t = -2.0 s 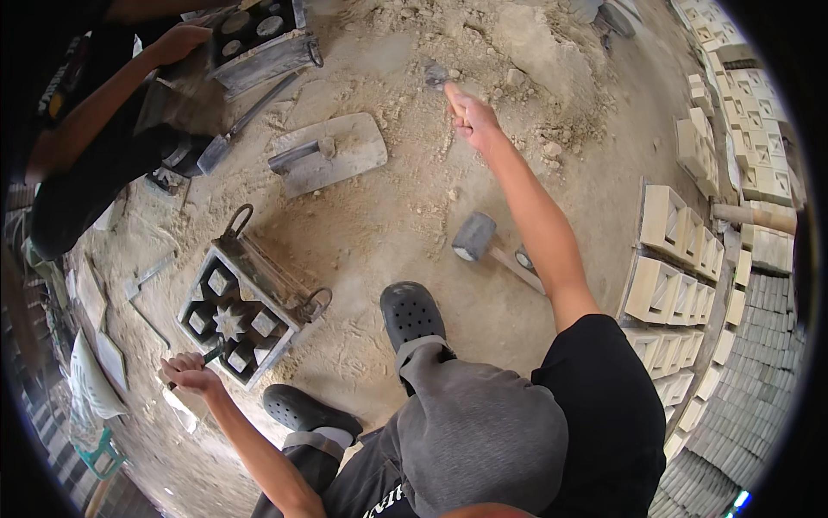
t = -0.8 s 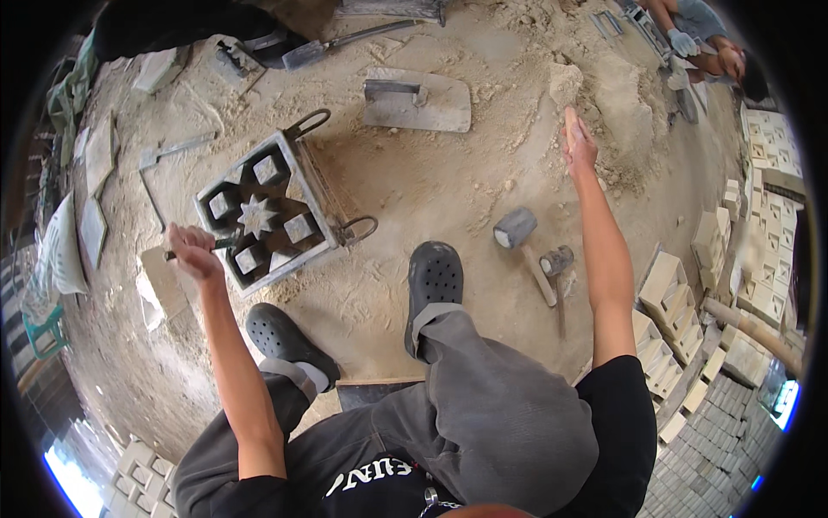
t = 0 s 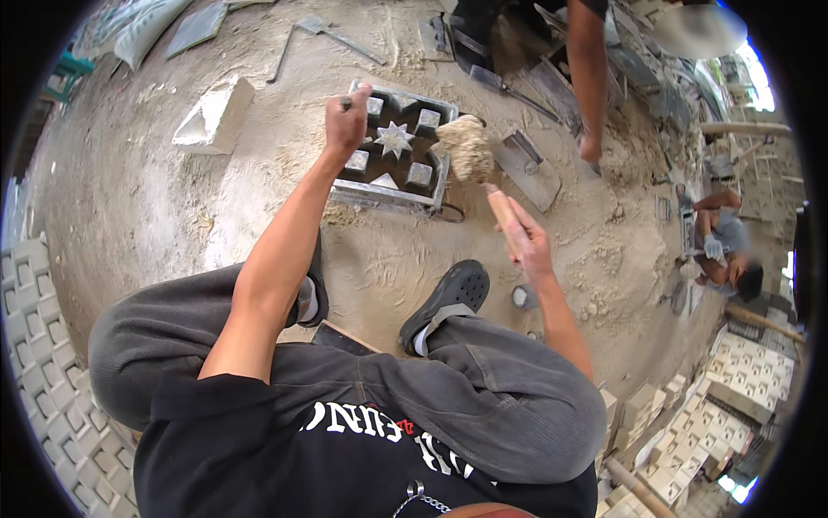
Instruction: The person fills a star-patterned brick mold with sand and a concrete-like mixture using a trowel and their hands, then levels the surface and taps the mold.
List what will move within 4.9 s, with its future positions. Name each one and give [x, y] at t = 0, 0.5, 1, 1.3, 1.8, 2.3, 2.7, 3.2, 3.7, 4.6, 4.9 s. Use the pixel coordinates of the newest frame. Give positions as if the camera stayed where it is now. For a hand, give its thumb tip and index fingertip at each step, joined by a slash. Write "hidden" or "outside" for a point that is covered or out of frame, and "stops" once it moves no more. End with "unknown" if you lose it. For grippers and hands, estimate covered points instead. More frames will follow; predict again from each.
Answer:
wooden-handled trowel: [486, 184] [412, 151] [405, 149] [408, 146] [406, 150] [417, 137] [413, 139] [421, 143] [404, 164] [443, 184] [433, 164]
small green-handled scraper: [349, 106] [322, 121] [312, 101] [326, 86] [343, 79] [322, 88] [295, 93] [313, 109] [306, 110] [324, 117] [324, 118]
left hand: [366, 88]/[360, 118] [311, 55]/[307, 92] [289, 39]/[293, 79] [285, 39]/[295, 75] [301, 32]/[316, 60] [266, 43]/[285, 65] [233, 58]/[252, 77] [256, 75]/[271, 89] [246, 78]/[262, 91] [267, 76]/[281, 92] [267, 77]/[278, 92]
right hand: [512, 221]/[509, 200] [441, 176]/[439, 159] [433, 172]/[431, 155] [434, 171]/[433, 155] [433, 176]/[432, 161] [439, 163]/[437, 148] [436, 163]/[435, 150] [444, 169]/[443, 156] [434, 189]/[430, 171] [476, 212]/[472, 194] [463, 190]/[461, 175]

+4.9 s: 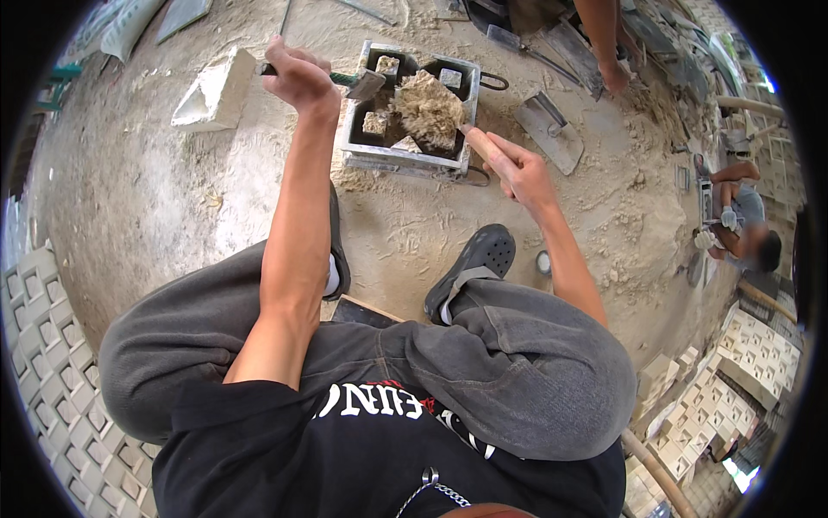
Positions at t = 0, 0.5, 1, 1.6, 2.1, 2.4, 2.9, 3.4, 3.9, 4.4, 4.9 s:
wooden-handled trowel: [459, 126] [469, 119] [448, 120] [478, 137] [446, 119] [425, 116] [409, 58] [429, 118] [474, 105] [489, 100] [489, 133]
small green-handled scraper: [340, 79] [341, 79] [323, 78] [329, 80] [323, 79] [301, 74] [285, 77] [287, 96] [298, 91] [296, 95] [311, 95]
left hand: [274, 39]/[287, 54] [275, 40]/[289, 54] [256, 41]/[270, 56] [260, 44]/[280, 60] [250, 45]/[272, 61] [222, 51]/[246, 59] [201, 61]/[219, 67] [217, 71]/[234, 79] [223, 66]/[244, 76] [220, 71]/[234, 79] [239, 65]/[257, 73]
right hand: [493, 154]/[489, 137] [502, 145]/[495, 134] [477, 155]/[476, 131] [491, 169]/[499, 151] [464, 157]/[468, 136] [451, 150]/[454, 131] [437, 75]/[439, 64] [474, 131]/[464, 110] [500, 133]/[505, 120] [512, 125]/[519, 117] [507, 165]/[514, 155]

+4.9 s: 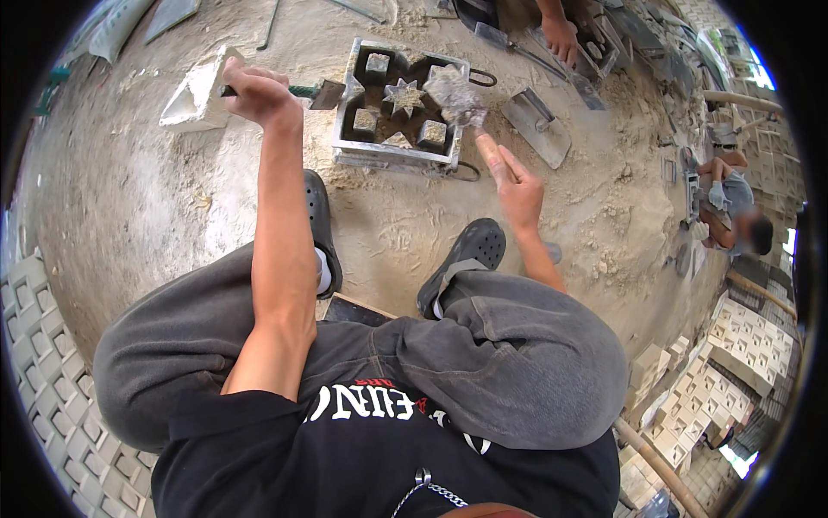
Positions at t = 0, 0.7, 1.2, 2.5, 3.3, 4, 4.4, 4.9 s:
wooden-handled trowel: [477, 128] [478, 121] [471, 113] [619, 208] [541, 191] [420, 95] [420, 80] [427, 82]
small green-handled scraper: [301, 92] [305, 115] [291, 111] [280, 114] [305, 82] [295, 81] [322, 63] [344, 52]
left hand: [230, 62]/[248, 71] [270, 78]/[284, 103] [248, 75]/[260, 92] [245, 80]/[254, 101] [317, 60]/[312, 93] [307, 59]/[307, 92] [337, 43]/[343, 55] [361, 43]/[351, 64]
right hand: [496, 159]/[503, 149] [498, 154]/[505, 146] [493, 152]/[500, 140] [619, 204]/[616, 210] [552, 224]/[551, 212] [458, 110]/[451, 102] [459, 85]/[451, 83] [465, 88]/[458, 85]

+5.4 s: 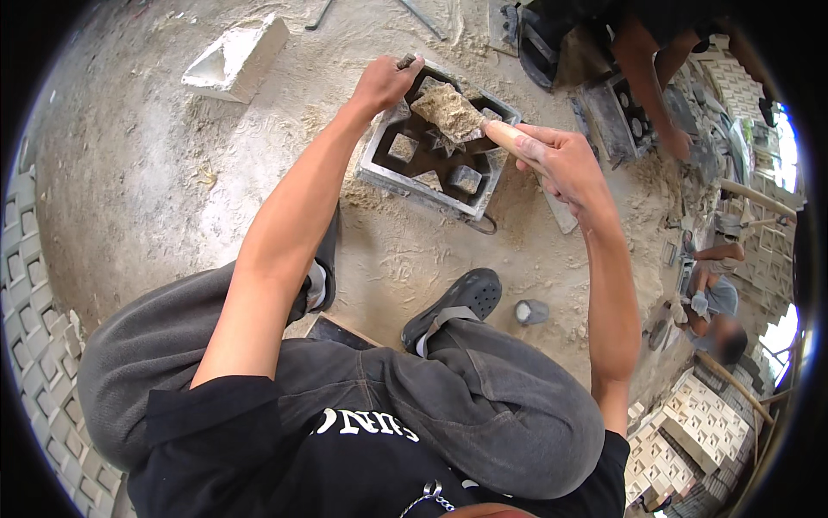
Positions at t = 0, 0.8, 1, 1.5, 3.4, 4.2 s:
wooden-handled trowel: [483, 124] [489, 128] [507, 151] [509, 176] [604, 266] [592, 273]
small green-handled scraper: [404, 63] [407, 66] [403, 71] [395, 87] [380, 92] [371, 87]
left hand: [422, 61]/[398, 81] [426, 67]/[401, 86] [426, 68]/[404, 86] [420, 83]/[405, 97] [390, 68]/[392, 70] [398, 79]/[394, 76]
right hand: [520, 139]/[514, 130] [525, 146]/[520, 136] [548, 177]/[541, 163] [546, 204]/[543, 188] [605, 272]/[596, 276] [586, 299]/[586, 291]

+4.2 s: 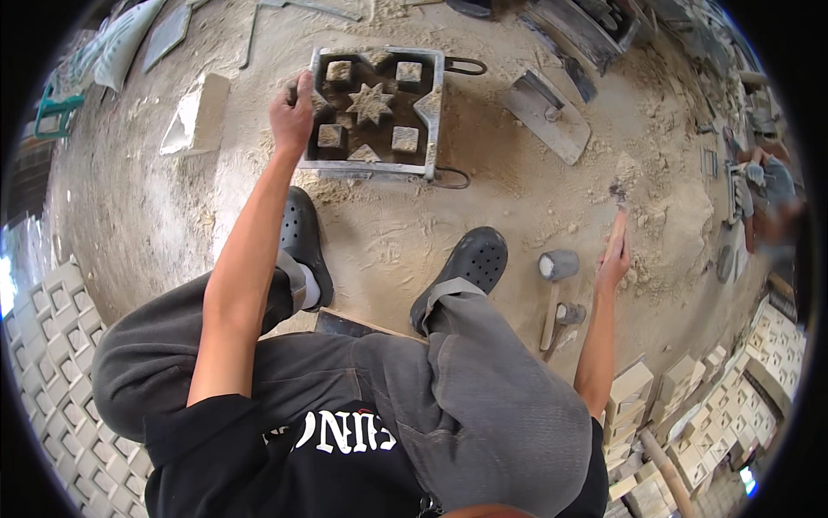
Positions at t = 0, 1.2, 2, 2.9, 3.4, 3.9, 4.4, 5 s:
wooden-handled trowel: [621, 205] [466, 159] [567, 186] [654, 203] [601, 183] [424, 132] [386, 147] [554, 198]
left hand: [308, 79]/[310, 76] [434, 170]/[395, 102] [418, 178]/[412, 118] [342, 186]/[329, 127] [463, 242]/[482, 180] [348, 180]/[296, 132] [361, 159]/[306, 125] [405, 150]/[359, 102]
right hand: [621, 237]/[622, 227] [497, 204]/[502, 173] [585, 229]/[596, 211] [657, 205]/[648, 215] [605, 216]/[605, 206] [470, 170]/[469, 145] [437, 180]/[414, 154] [554, 241]/[568, 227]

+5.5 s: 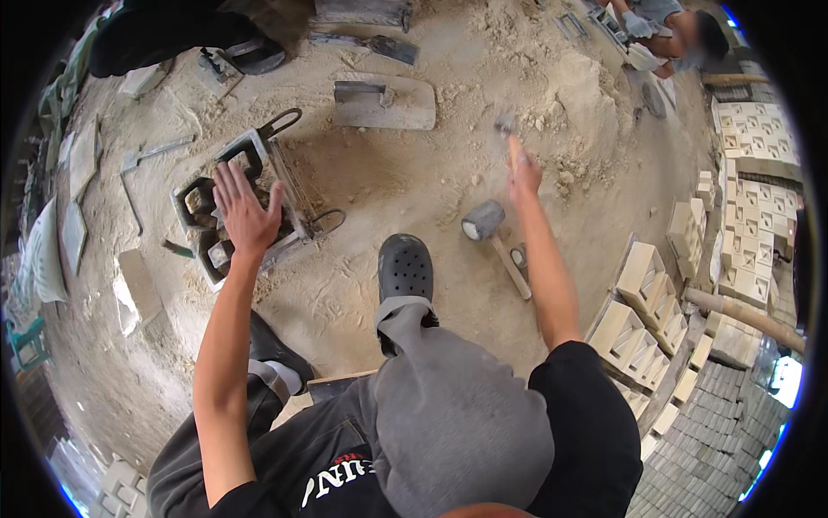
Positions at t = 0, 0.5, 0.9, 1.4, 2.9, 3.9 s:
wooden-handled trowel: [511, 135] [539, 96] [518, 122] [344, 196] [286, 243] [242, 149]
left hand: [282, 185]/[230, 164] [302, 210]/[262, 169] [317, 257]/[305, 198] [205, 170]/[213, 147] [274, 170]/[245, 149] [262, 179]/[264, 182]
right hand: [521, 149]/[515, 149] [541, 96]/[539, 107] [531, 144]/[530, 135] [384, 227]/[379, 206] [333, 254]/[321, 243] [281, 139]/[260, 117]

